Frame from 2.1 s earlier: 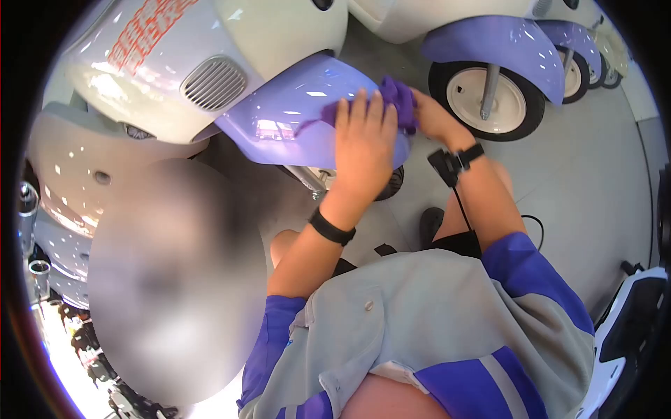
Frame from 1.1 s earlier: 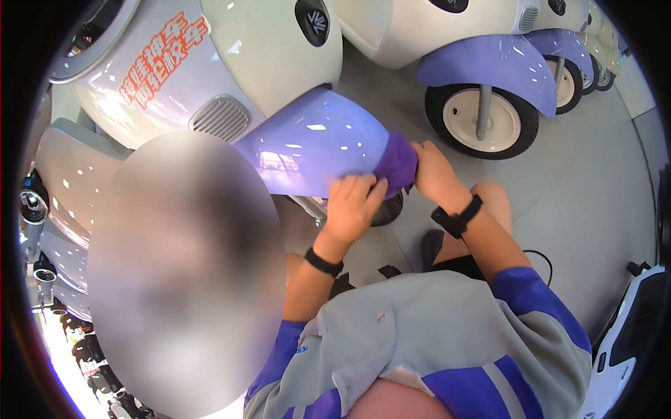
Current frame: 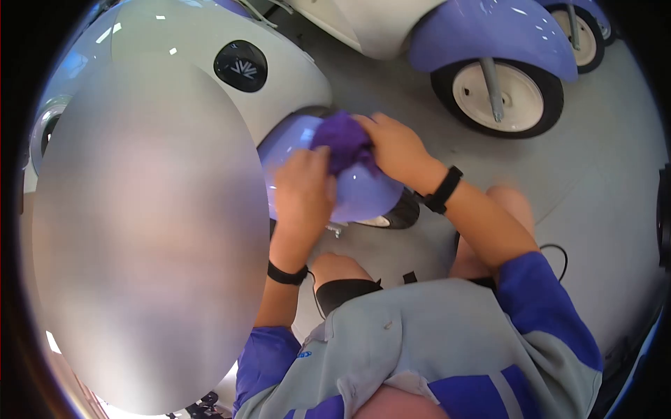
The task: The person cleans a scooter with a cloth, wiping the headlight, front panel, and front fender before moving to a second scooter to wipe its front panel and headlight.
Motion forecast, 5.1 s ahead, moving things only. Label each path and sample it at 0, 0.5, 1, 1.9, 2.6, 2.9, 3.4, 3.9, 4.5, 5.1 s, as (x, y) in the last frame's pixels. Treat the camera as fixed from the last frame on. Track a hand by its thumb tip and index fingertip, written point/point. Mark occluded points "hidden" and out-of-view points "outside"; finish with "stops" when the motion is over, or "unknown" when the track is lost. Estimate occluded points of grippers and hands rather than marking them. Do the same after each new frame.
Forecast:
purple cleaning cloth: (343, 142) (335, 135) (285, 97) hidden hidden hidden hidden hidden hidden hidden
left hand: (325, 174)/(327, 161) (310, 161)/(313, 137) (273, 125)/(270, 123) unknown
right hand: (368, 141)/(356, 119) (364, 139)/(354, 120) (293, 79)/(294, 75) unknown

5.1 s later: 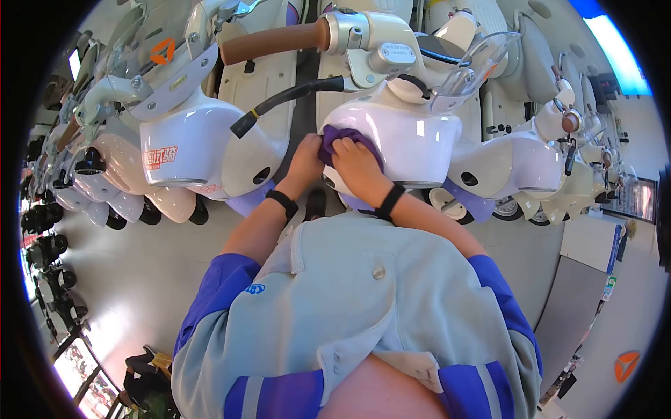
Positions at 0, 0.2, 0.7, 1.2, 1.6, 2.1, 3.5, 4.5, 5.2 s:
purple cleaning cloth: (342, 142) (382, 116) (372, 156) (457, 149) (508, 90) (517, 63) (500, 66) (508, 49) (512, 52)
left hand: (321, 154)/(324, 142) (360, 135)/(365, 115) (366, 176)/(368, 157) (446, 162)/(454, 155) (486, 108)/(498, 99) (514, 77)/(523, 71) (484, 9)/(503, 38) outside/(495, 23) outside/(510, 35)
right hand: (338, 165)/(338, 159) (396, 139)/(388, 118) (373, 184)/(367, 173) (451, 165)/(457, 149) (497, 108)/(516, 94) (505, 65)/(522, 54) (486, 124)/(495, 108) (527, 109)/(534, 100) (524, 104)/(526, 94)

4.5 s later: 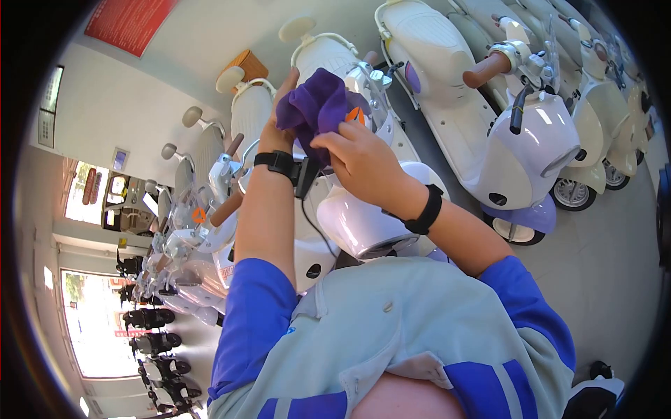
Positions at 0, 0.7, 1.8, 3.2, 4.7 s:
purple cleaning cloth: (315, 110) (321, 106) (347, 107) (374, 177) (239, 209)
left hand: (294, 69)/(328, 80) (297, 52)/(338, 78) (354, 146)/(338, 113) (347, 206)/(345, 195) (281, 245)/(281, 237)
right hand: (332, 151)/(318, 145) (347, 140)/(333, 135) (354, 94)/(363, 80) (387, 156)/(390, 139) (226, 202)/(216, 196)

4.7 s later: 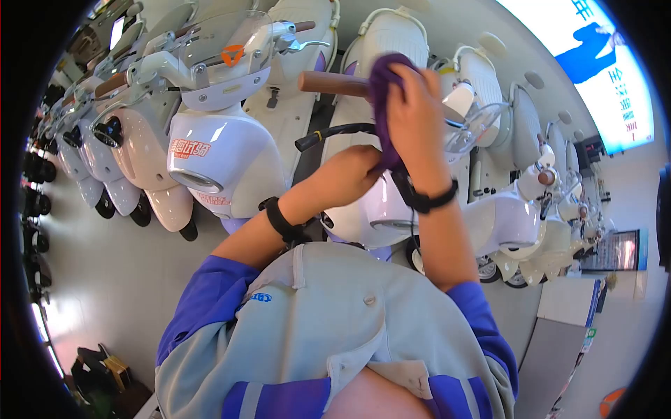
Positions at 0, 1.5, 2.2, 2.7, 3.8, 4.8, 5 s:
purple cleaning cloth: (384, 105) (459, 174) (496, 121) (488, 141) (454, 196) (426, 197) (446, 198)
left hand: (377, 172)/(380, 165) (452, 182)/(451, 175) (492, 161)/(494, 151) (490, 165)/(486, 157) (443, 199)/(444, 191) (400, 200)/(401, 191) (441, 212)/(442, 207)
right hand: (396, 89)/(394, 72) (461, 170)/(470, 156) (497, 100)/(487, 91) (490, 116)/(482, 110) (460, 191)/(463, 176) (426, 206)/(435, 189) (444, 202)/(450, 192)

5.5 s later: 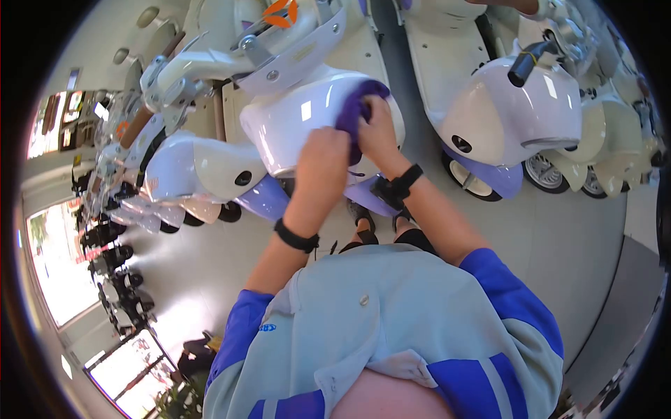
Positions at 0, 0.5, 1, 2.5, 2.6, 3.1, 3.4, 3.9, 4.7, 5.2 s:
purple cleaning cloth: (354, 113) (363, 132) (347, 177) (345, 182) (339, 179) (342, 188) (316, 195) (293, 183) (301, 165) (334, 189)
left hand: (344, 149)/(343, 143) (366, 182)/(368, 172) (328, 199)/(327, 191) (314, 188)/(310, 183) (306, 185)/(301, 180) (323, 186)/(318, 189) (294, 190)/(290, 190) (301, 186)/(282, 181) (309, 166)/(301, 159) (332, 188)/(317, 185)
right hand: (360, 114)/(362, 102) (350, 154)/(361, 128) (342, 172)/(356, 157) (362, 177)/(368, 165) (360, 174)/(364, 163) (354, 186)/(343, 188) (324, 191)/(314, 191) (295, 181)/(275, 181) (307, 185)/(301, 180) (345, 191)/(342, 191)

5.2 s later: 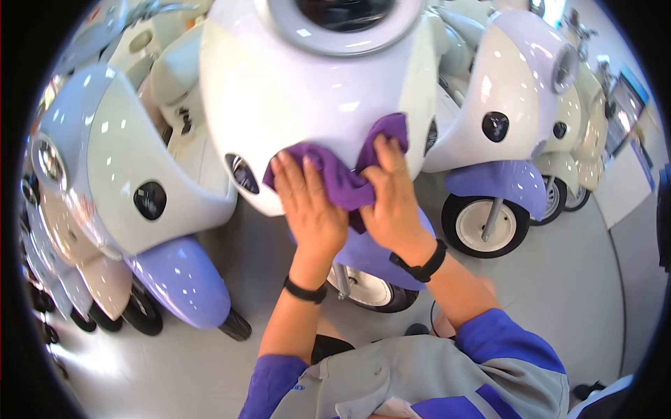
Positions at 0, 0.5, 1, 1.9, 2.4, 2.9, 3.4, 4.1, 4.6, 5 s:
purple cleaning cloth: (344, 176) (421, 143) (435, 92) (374, 231) (373, 251) (316, 233) (303, 223) (390, 207) (438, 229) (428, 244)
left hand: (333, 187)/(308, 155) (404, 176)/(414, 144) (414, 139)/(427, 107) (355, 263)/(357, 241) (374, 279)/(357, 254) (305, 248)/(303, 231) (289, 225)/(292, 220) (395, 235)/(386, 213) (431, 252)/(433, 232) (409, 260)/(414, 242)
right hand: (365, 191)/(367, 168) (422, 148)/(432, 131) (437, 86)/(443, 65) (377, 253)/(376, 215) (379, 276)/(369, 246) (332, 271)/(318, 258) (313, 265)/(301, 249) (401, 223)/(400, 200) (438, 254)/(436, 241) (415, 284)/(432, 258)

